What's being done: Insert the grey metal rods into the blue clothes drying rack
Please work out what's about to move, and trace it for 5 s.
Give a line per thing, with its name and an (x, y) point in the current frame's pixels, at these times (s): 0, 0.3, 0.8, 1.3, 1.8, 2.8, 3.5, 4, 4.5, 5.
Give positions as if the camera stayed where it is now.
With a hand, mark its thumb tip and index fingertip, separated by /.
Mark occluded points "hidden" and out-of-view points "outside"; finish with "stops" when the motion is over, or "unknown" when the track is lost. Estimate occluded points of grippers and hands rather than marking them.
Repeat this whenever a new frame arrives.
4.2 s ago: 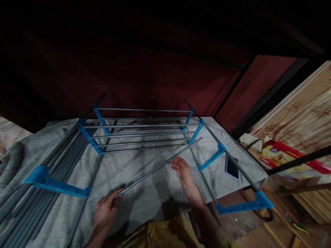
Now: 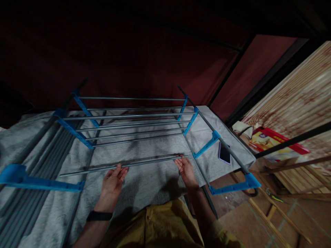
left hand: (124, 165)/(116, 171) (129, 167)/(122, 170) (131, 164)/(124, 168) (132, 162)/(126, 169) (123, 162)/(122, 165) (88, 171)/(91, 166) (97, 168)/(98, 167) (116, 164)/(114, 168) (126, 163)/(120, 170) (135, 165)/(128, 169)
right hand: (181, 155)/(183, 159) (181, 155)/(183, 160) (184, 157)/(187, 159) (187, 158)/(187, 159) (189, 158)/(189, 160) (193, 159)/(195, 162) (192, 161)/(193, 162) (188, 161)/(190, 164) (188, 160)/(189, 163) (183, 161)/(185, 163)

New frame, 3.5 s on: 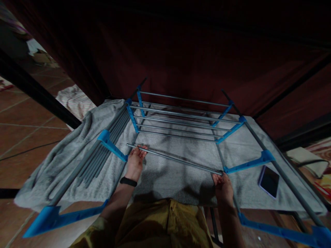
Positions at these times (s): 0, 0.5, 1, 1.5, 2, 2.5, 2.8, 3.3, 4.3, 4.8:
grey metal rod: (172, 158) (167, 156) (167, 156) (163, 154) (162, 154) (164, 155) (163, 154) (157, 152) (162, 154) (165, 156)
left hand: (138, 148)/(140, 147) (152, 150)/(150, 152) (160, 152)/(154, 156) (166, 155)/(160, 157) (168, 157)/(163, 156) (168, 157)/(163, 156) (169, 156)/(165, 156) (169, 156)/(164, 155) (172, 154)/(167, 158) (170, 153)/(167, 155)
right hand: (223, 173)/(223, 175) (218, 171)/(219, 175) (218, 170)/(218, 174) (212, 169)/(213, 173) (210, 168)/(211, 172) (202, 165)/(202, 168) (201, 165)/(202, 169) (203, 167)/(204, 170) unknown

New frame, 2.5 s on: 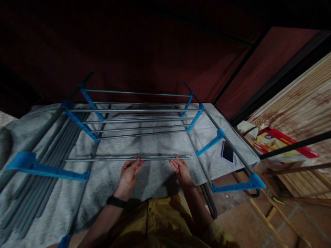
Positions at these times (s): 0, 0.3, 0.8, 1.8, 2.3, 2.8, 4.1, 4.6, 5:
grey metal rod: (135, 158) (134, 158) (127, 158) (131, 159) (137, 159) (138, 156) (114, 140) (105, 135) (113, 128)
left hand: (141, 159)/(135, 160) (142, 158)/(136, 160) (141, 158)/(136, 159) (143, 156)/(139, 161) (141, 154)/(138, 158) (149, 154)/(148, 155) (152, 156)/(144, 151) (148, 155)/(142, 148) (149, 156)/(144, 147)

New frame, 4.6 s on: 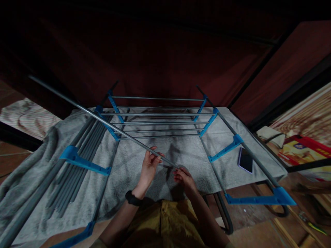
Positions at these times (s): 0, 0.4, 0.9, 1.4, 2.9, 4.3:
grey metal rod: (126, 135) (132, 129) (139, 124) (146, 119) (161, 116) (169, 152)
left hand: (162, 156)/(156, 149) (163, 157)/(158, 148) (168, 165)/(165, 158) (167, 166)/(165, 158) (148, 167)/(147, 163) (127, 177)/(128, 172)
right hand: (176, 167)/(177, 169) (170, 172)/(170, 172) (167, 173)/(165, 173) (167, 176)/(165, 173) (171, 165)/(170, 165) (195, 139)/(194, 139)

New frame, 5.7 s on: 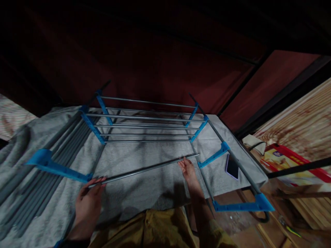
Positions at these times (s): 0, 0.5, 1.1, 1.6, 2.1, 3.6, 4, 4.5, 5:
grey metal rod: (151, 167) (150, 169) (150, 168) (151, 166) (148, 166) (146, 164) (145, 165) (143, 165) (142, 164)
left hand: (102, 183)/(96, 182) (106, 176)/(100, 179) (115, 173)/(110, 175) (119, 168)/(113, 169) (116, 167)/(112, 168) (125, 166)/(118, 169) (130, 167)/(124, 167) (132, 163)/(125, 169) (135, 164)/(129, 166)
right hand: (183, 157)/(185, 160) (184, 161)/(186, 163) (184, 162)/(185, 163) (182, 162)/(184, 164) (182, 164)/(184, 167) (185, 162)/(184, 165) (184, 163)/(184, 166) stops

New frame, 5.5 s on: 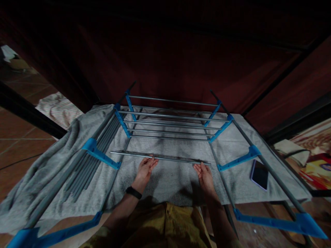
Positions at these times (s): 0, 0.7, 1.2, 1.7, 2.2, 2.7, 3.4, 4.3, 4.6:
grey metal rod: (160, 158) (154, 156) (155, 157) (155, 157) (150, 157) (153, 157) (160, 159) (168, 164) (168, 164)
left hand: (156, 157)/(151, 158) (152, 155)/(147, 159) (154, 156)/(148, 159) (155, 156)/(148, 160) (154, 157)/(149, 160) (156, 157)/(150, 161) (143, 153)/(144, 154) (141, 156)/(138, 157) (138, 157)/(133, 158)
right hand: (201, 163)/(203, 167) (202, 163)/(205, 161) (201, 162)/(203, 163) (202, 161)/(202, 166) (200, 164)/(200, 163) (202, 164)/(203, 165) (211, 165)/(210, 165) (211, 168)/(213, 168) (210, 169)/(212, 168)

